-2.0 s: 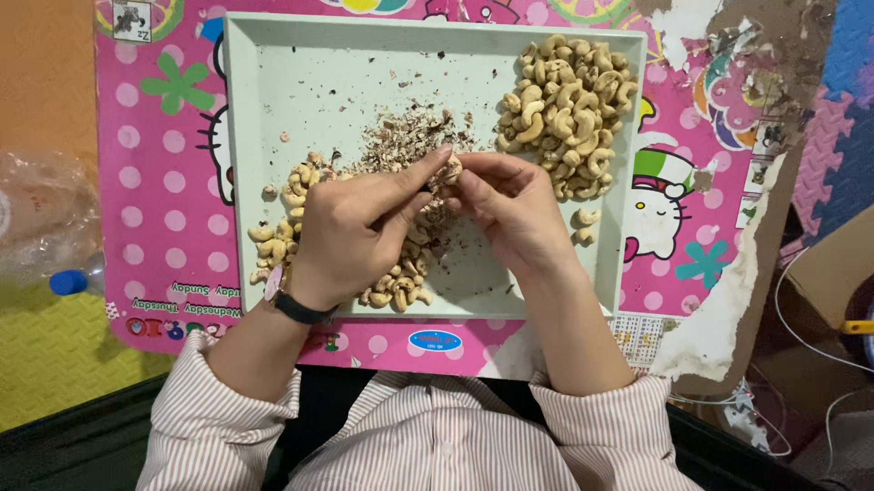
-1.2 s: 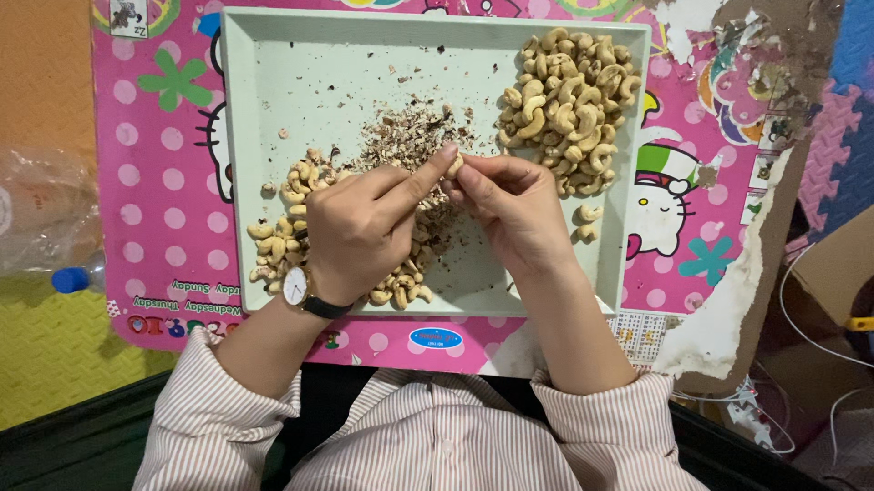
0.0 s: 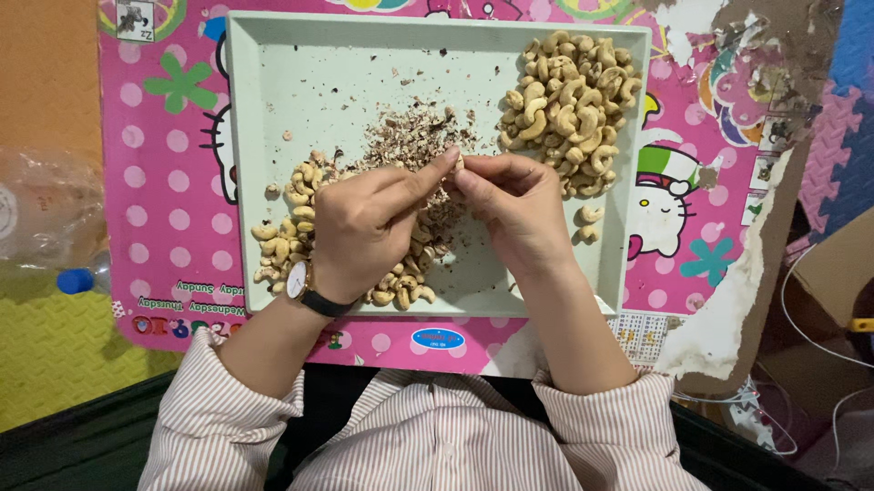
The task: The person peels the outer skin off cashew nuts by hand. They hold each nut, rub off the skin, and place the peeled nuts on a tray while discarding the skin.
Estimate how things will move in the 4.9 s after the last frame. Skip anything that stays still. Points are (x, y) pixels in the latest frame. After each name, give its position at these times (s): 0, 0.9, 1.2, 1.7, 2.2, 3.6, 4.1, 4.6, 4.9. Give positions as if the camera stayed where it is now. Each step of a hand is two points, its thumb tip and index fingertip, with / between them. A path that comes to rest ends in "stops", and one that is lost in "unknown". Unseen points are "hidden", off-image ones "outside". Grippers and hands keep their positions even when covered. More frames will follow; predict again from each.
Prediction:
cashew nut: (457, 165) (449, 169) (456, 165) (457, 168) (457, 169) (472, 177) (468, 178) (462, 172) (461, 170)
small dark peeling knife: hidden hidden (430, 185) hidden hidden (441, 204) (437, 200) (434, 195) (436, 192)
left hand: (406, 188)/(449, 157) (409, 171)/(438, 147) (435, 187)/(445, 147) (405, 184)/(449, 150) (396, 181)/(452, 148) (442, 207)/(462, 160) (432, 196)/(462, 162) stops
right hand: (461, 180)/(465, 165) (456, 187)/(460, 172) (468, 180)/(458, 148) (467, 178)/(461, 162) (468, 177)/(462, 163) (482, 190)/(483, 164) (478, 188)/(478, 164) (475, 182)/(471, 160) (474, 180)/(472, 158)

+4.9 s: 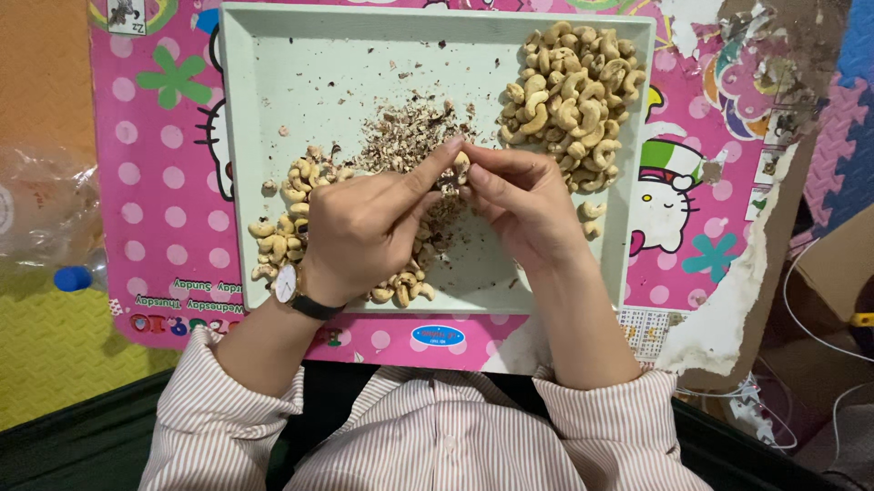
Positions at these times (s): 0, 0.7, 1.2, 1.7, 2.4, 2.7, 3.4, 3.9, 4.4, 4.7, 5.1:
cashew nut: (460, 165) (462, 159) (468, 162) (466, 165) (460, 164) (462, 164) (457, 164) (456, 154) (449, 154) (453, 145) (457, 152)
left hand: (432, 188)/(454, 145) (418, 174)/(456, 137) (435, 189)/(463, 149) (433, 192)/(457, 153) (432, 191)/(456, 153) (437, 193)/(459, 151) (425, 182)/(456, 151) (422, 180)/(440, 136) (429, 197)/(440, 154) (419, 189)/(434, 132) (424, 195)/(438, 153)
right hand: (474, 175)/(471, 153) (476, 170)/(471, 153) (478, 176)/(471, 146) (471, 178)/(467, 152) (466, 182)/(469, 151) (463, 179)/(467, 151) (461, 176)/(463, 151) (469, 174)/(464, 140) (460, 165)/(464, 142) (461, 169)/(460, 140) (458, 180)/(462, 129)

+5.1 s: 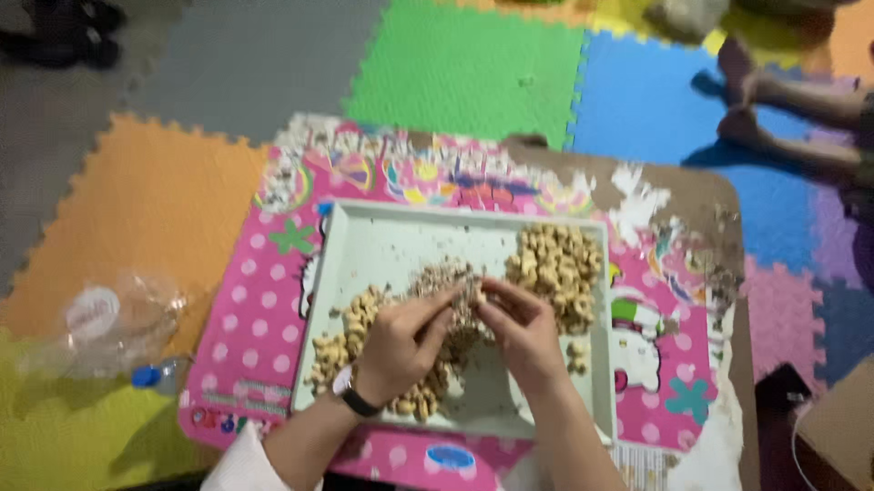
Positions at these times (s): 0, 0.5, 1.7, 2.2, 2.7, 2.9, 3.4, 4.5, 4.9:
small dark peeling knife: hidden hidden (460, 308) (359, 337) (461, 307) (360, 335) (456, 313) stops
right hand: (477, 310)/(480, 278) (476, 309)/(481, 288) (471, 314)/(479, 294) (470, 315)/(477, 299) (470, 317)/(480, 298) (471, 316)/(479, 297) (467, 318)/(477, 300) (469, 313)/(479, 294) (472, 314)/(482, 294)

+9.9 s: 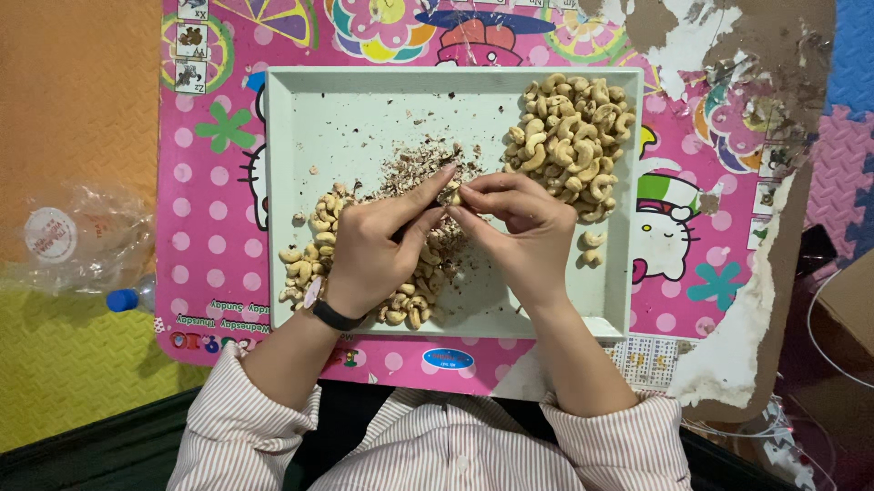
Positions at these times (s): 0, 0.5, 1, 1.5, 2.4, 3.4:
right hand: (453, 210)/(467, 187) (455, 208)/(469, 185) (451, 206)/(463, 188) (453, 207)/(465, 187) (454, 201)/(458, 199) (472, 197)/(473, 184)

